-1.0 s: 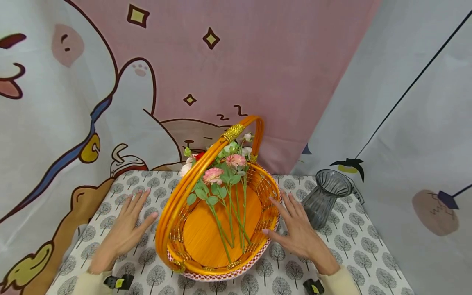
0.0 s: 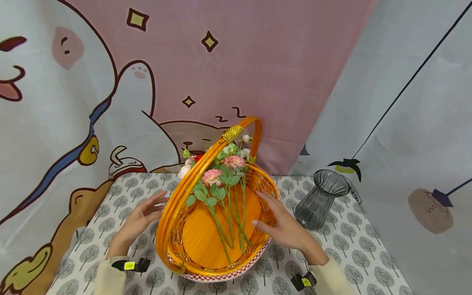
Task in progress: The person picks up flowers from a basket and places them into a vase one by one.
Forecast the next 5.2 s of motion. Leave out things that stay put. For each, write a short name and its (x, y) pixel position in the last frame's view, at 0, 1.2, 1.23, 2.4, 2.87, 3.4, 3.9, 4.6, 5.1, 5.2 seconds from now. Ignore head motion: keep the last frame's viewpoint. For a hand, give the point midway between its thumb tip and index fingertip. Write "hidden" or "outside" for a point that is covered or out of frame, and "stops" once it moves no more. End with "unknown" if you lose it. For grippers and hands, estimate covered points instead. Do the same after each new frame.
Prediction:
pink peony stem with two blooms: (227, 185) (227, 185) (227, 185) (227, 185) (226, 186) (226, 185) (226, 184) (241, 184) (269, 181) (273, 180)
right hand: (260, 207) (241, 197) (241, 197) (232, 201) (233, 200) (236, 198) (237, 197) (251, 200) (277, 199) (282, 198)

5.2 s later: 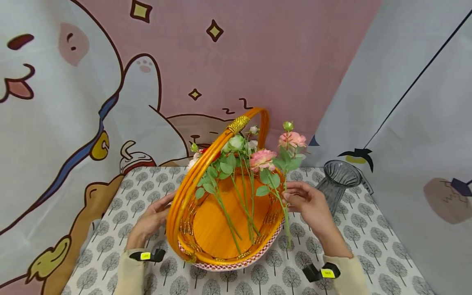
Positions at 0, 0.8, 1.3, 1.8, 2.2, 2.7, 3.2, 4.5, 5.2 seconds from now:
pink peony stem with two blooms: (282, 173) (329, 157) (352, 141) (362, 125) (364, 123) (355, 135) (343, 145) (339, 157) (338, 166)
right hand: (291, 191) (332, 172) (352, 152) (362, 136) (364, 132) (357, 143) (348, 155) (350, 166) (372, 159)

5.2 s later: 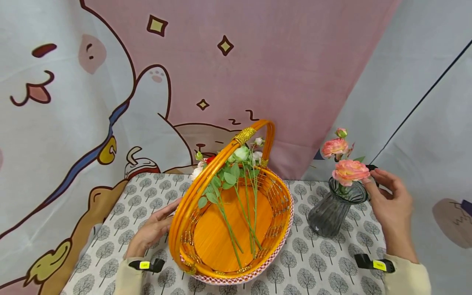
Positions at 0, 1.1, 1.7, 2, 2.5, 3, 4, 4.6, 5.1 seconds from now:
cream rose: (235, 187) (235, 187) (235, 187) (235, 187) (235, 187) (235, 187) (236, 186) (238, 182) (238, 175)
right hand: (378, 175) (324, 182) (289, 187) (273, 187) (251, 189) (243, 191) (243, 197) (244, 193) (243, 192)

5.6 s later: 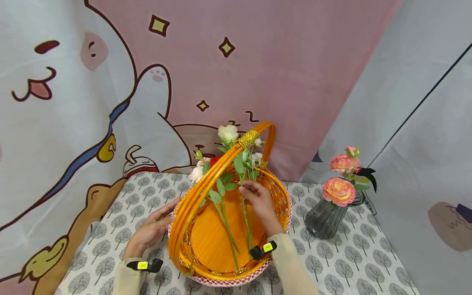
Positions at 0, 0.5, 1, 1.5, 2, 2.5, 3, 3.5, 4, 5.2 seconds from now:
cream rose: (240, 172) (252, 172) (264, 171) (268, 177) (291, 187) (313, 182) (343, 164) (367, 151) (384, 121) (357, 141)
right hand: (245, 187) (257, 188) (270, 182) (284, 192) (309, 204) (328, 202) (351, 191) (375, 179) (390, 152) (360, 163)

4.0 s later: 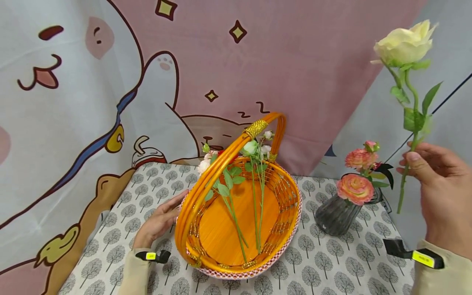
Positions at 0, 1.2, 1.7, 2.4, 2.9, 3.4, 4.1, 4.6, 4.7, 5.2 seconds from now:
cream rose: (414, 115) (381, 137) (369, 149) (364, 162) stops
right hand: (416, 149) (380, 160) (374, 172) (376, 180) (383, 175) (383, 171) (363, 180) (331, 183) (324, 183) (292, 184)

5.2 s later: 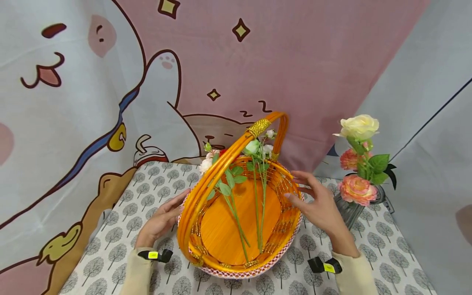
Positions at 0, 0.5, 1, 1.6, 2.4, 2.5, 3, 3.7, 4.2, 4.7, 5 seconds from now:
red rose: (232, 194) (232, 194) (232, 194) (232, 194) (233, 195) (234, 195) (238, 190) (239, 179) (247, 175) (267, 172) (278, 167)
right hand: (294, 184) (266, 183) (248, 185) (243, 193) (240, 199) (240, 199) (243, 194) (242, 188) (248, 184) (267, 180) (280, 175)

